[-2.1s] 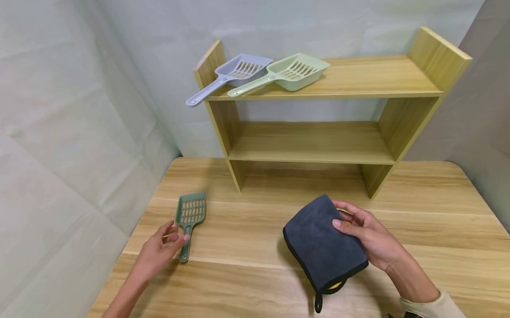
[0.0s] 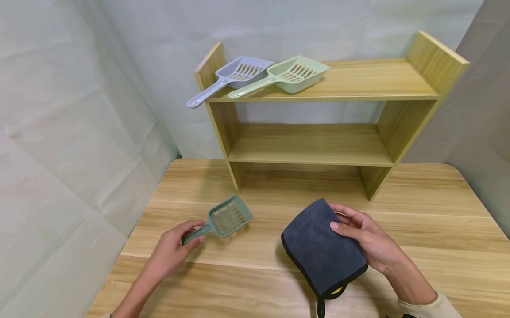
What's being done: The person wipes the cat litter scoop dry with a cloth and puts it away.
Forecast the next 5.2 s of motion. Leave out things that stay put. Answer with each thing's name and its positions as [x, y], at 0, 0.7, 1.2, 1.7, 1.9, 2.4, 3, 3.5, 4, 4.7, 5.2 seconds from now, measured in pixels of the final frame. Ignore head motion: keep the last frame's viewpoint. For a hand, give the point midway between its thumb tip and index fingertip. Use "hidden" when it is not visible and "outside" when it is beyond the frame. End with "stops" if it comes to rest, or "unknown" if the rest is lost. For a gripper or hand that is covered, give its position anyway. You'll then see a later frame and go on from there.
dark green litter scoop: [223, 220] [260, 232] [266, 228] [274, 225] [280, 225] [287, 225] [292, 224] [290, 225] [291, 220] [292, 222] [290, 225]
dark gray and yellow cloth: [324, 248] [328, 254] [333, 259] [332, 262] [330, 260] [326, 246] [324, 242] [324, 243] [324, 238] [323, 242] [321, 245]
left hand: [195, 232] [231, 236] [240, 231] [250, 228] [257, 229] [268, 228] [277, 227] [281, 228] [276, 225] [278, 226] [280, 228]
right hand: [319, 217] [317, 222] [317, 226] [316, 227] [314, 225] [314, 212] [303, 216] [300, 216] [314, 209] [305, 215] [300, 217]

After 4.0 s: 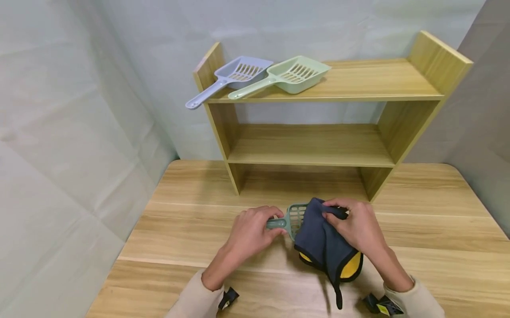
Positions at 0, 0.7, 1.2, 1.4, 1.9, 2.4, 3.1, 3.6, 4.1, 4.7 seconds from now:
dark gray and yellow cloth: [326, 240] [324, 245] [322, 248] [322, 246] [327, 240] [321, 245] [323, 243] [323, 244] [319, 248] [334, 234]
left hand: [276, 227] [279, 228] [281, 230] [279, 229] [272, 223] [277, 227] [275, 224] [274, 224] [280, 229] [268, 220]
right hand: [315, 211] [306, 217] [301, 219] [304, 218] [317, 210] [304, 218] [311, 215] [309, 216] [303, 221] [324, 208]

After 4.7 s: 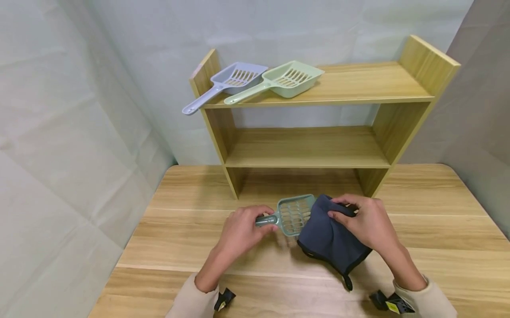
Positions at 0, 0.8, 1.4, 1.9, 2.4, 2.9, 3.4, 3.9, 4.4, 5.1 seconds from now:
dark green litter scoop: [289, 217] [279, 208] [292, 211] [293, 208] [282, 207] [289, 210] [293, 211] [291, 211] [285, 207] [291, 210]
dark gray and yellow cloth: [332, 235] [342, 226] [332, 233] [321, 234] [331, 227] [327, 234] [319, 240] [323, 237] [330, 232] [317, 242]
left hand: [266, 223] [254, 215] [263, 217] [264, 213] [254, 211] [260, 215] [266, 216] [263, 214] [256, 211] [262, 214]
right hand: [322, 209] [333, 201] [317, 199] [311, 201] [323, 197] [314, 201] [308, 202] [310, 202] [316, 199] [305, 205]

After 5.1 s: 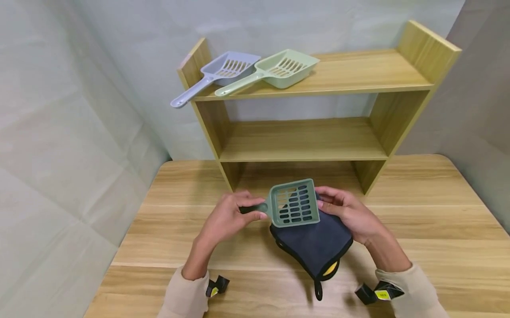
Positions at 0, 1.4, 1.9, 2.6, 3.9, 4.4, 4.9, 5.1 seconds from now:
dark green litter scoop: [287, 205] [281, 199] [280, 199] [278, 207] [286, 231] [297, 236] [290, 234] [288, 231]
dark gray and yellow cloth: [314, 237] [317, 239] [318, 238] [332, 221] [329, 223] [327, 220] [330, 226] [330, 226]
left hand: [258, 210] [252, 206] [252, 206] [248, 211] [257, 229] [267, 235] [261, 231] [260, 229]
right hand: [301, 200] [303, 202] [305, 200] [320, 189] [311, 197] [303, 203] [308, 203] [309, 202]

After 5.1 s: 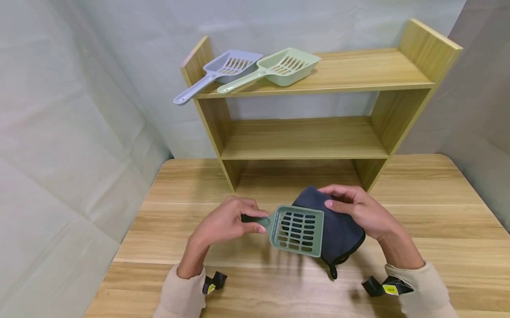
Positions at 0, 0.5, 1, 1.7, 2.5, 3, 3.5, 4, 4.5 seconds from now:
dark green litter scoop: [289, 229] [297, 234] [296, 234] [297, 233] [275, 199] [279, 186] [282, 185] [276, 185] [276, 184]
dark gray and yellow cloth: [331, 223] [328, 218] [329, 219] [333, 223] [317, 231] [303, 236] [287, 236] [298, 234] [294, 234]
left hand: [261, 226] [268, 231] [268, 231] [268, 230] [245, 203] [250, 196] [255, 196] [248, 195] [249, 194]
right hand: [310, 199] [305, 203] [306, 204] [307, 202] [309, 203] [303, 206] [292, 208] [302, 205] [301, 206]

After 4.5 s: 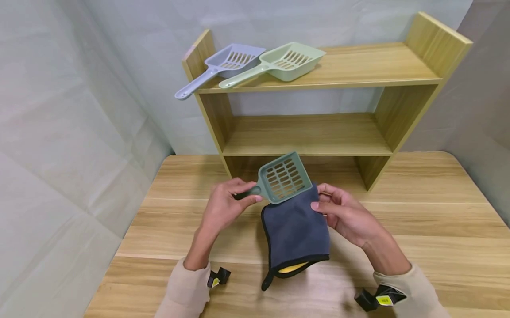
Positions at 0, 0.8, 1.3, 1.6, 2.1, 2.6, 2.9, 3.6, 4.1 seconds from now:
dark green litter scoop: [278, 181] [275, 178] [278, 179] [281, 179] [278, 177] [278, 172] [283, 170] [302, 142] [322, 109]
dark gray and yellow cloth: [296, 231] [294, 227] [287, 234] [282, 241] [300, 244] [313, 238] [317, 238] [321, 243] [319, 244]
left hand: [251, 191] [248, 189] [251, 190] [254, 191] [252, 191] [248, 189] [250, 186] [259, 158] [275, 127]
right hand: [303, 203] [300, 200] [293, 207] [285, 215] [291, 215] [307, 209] [313, 209] [317, 212] [317, 213]

